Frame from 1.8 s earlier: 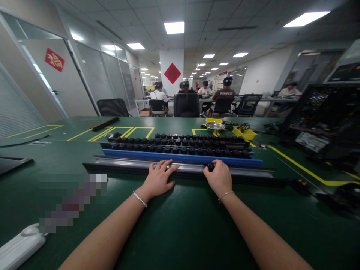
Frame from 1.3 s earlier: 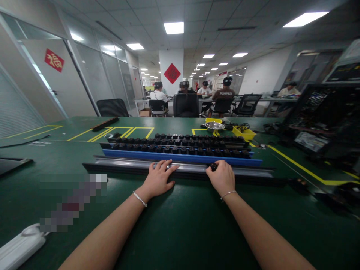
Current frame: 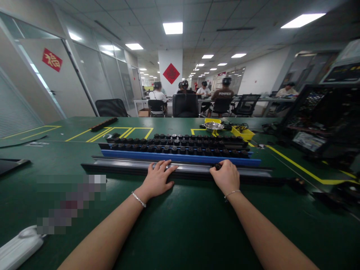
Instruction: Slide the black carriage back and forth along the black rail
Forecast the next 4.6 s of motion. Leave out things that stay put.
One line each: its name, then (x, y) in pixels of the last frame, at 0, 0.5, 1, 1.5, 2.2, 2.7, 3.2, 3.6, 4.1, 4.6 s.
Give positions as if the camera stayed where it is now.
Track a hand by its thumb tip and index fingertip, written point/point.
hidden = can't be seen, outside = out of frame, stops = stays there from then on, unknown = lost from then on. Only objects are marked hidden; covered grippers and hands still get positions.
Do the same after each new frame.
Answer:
black carriage: (218, 167) (221, 166) (224, 166) (227, 166) (233, 166) (236, 165) (238, 166) (240, 166) (242, 167) (244, 168)
right hand: (215, 167)/(219, 165) (218, 167)/(223, 164) (221, 168)/(225, 165) (224, 167)/(228, 164) (229, 167)/(235, 162) (231, 167)/(238, 162) (234, 167)/(240, 163) (235, 167)/(241, 163) (236, 168)/(244, 164) (237, 169)/(245, 165)

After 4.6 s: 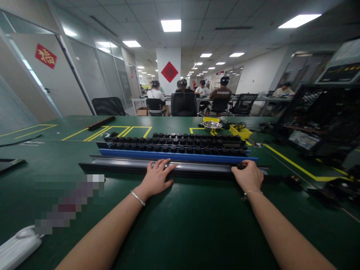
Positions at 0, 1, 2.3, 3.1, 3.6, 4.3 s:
black carriage: (241, 166) (246, 166) (260, 167) (268, 168) (276, 169) (281, 170)
right hand: (235, 167)/(242, 163) (241, 167)/(247, 162) (251, 167)/(259, 164) (258, 168)/(269, 167) (265, 168)/(275, 168) (270, 170)/(281, 169)

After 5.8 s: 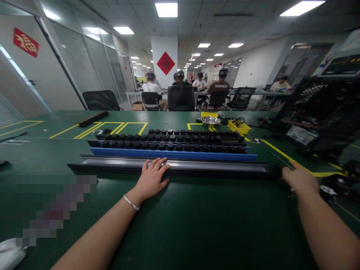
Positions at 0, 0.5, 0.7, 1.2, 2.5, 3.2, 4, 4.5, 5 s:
blue rail with carriages: (172, 154) (172, 154) (173, 152) (181, 142) (171, 176) (170, 168) (172, 169) (165, 169) (165, 169)
black carriage: (241, 149) (241, 149) (241, 149) (268, 130) (259, 166) (249, 163) stops
black carriage: (232, 149) (232, 149) (232, 149) (258, 130) (246, 166) (237, 162) stops
left hand: (166, 179)/(170, 167) (167, 176)/(171, 167) (167, 174)/(171, 166) (167, 165)/(168, 156) (164, 197)/(159, 181) (166, 183)/(160, 175) (164, 175)/(164, 173) (209, 169)/(207, 155) (207, 169)/(207, 156)

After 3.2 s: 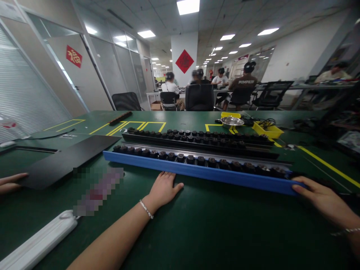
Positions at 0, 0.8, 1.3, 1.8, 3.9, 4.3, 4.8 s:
blue rail with carriages: (188, 170) (188, 170) (183, 170) stops
black carriage: (278, 173) (278, 172) (276, 172) (280, 172) (333, 187) stops
left hand: (182, 184)/(178, 175) (181, 176)/(181, 174) (228, 175)/(227, 160) (226, 175)/(227, 161) (224, 175)/(226, 161) (231, 187)/(240, 177) (232, 190)/(240, 176)
right hand: (290, 184)/(292, 187) (288, 184)/(286, 183) (285, 176)/(286, 171) (274, 172)/(280, 167) (322, 184)/(322, 180) (315, 175)/(312, 165) (258, 171)/(256, 163)

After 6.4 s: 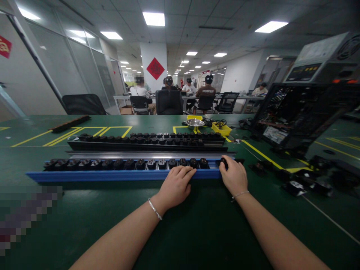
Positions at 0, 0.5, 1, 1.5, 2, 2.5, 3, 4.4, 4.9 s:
black carriage: (223, 162) (227, 162) (231, 162) (238, 162) (263, 167) (267, 168) (258, 161) (207, 163) (207, 163)
right hand: (222, 163)/(221, 157) (226, 163)/(225, 157) (230, 163)/(229, 156) (238, 162)/(237, 156) (258, 165)/(257, 163) (262, 169)/(263, 165) (255, 161)/(256, 156) (204, 163)/(206, 159) (205, 163)/(206, 160)

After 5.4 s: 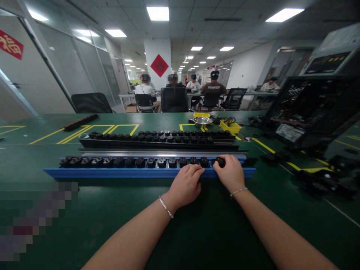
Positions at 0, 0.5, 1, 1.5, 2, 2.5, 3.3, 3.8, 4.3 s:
black carriage: (220, 161) (224, 161) (230, 161) (235, 161) (244, 160) (249, 160) (272, 163) (266, 160) (261, 157)
right hand: (217, 162)/(218, 159) (221, 162)/(222, 159) (226, 161)/(228, 159) (233, 161)/(235, 159) (239, 161)/(242, 158) (244, 161)/(246, 158) (265, 163)/(270, 162) unknown

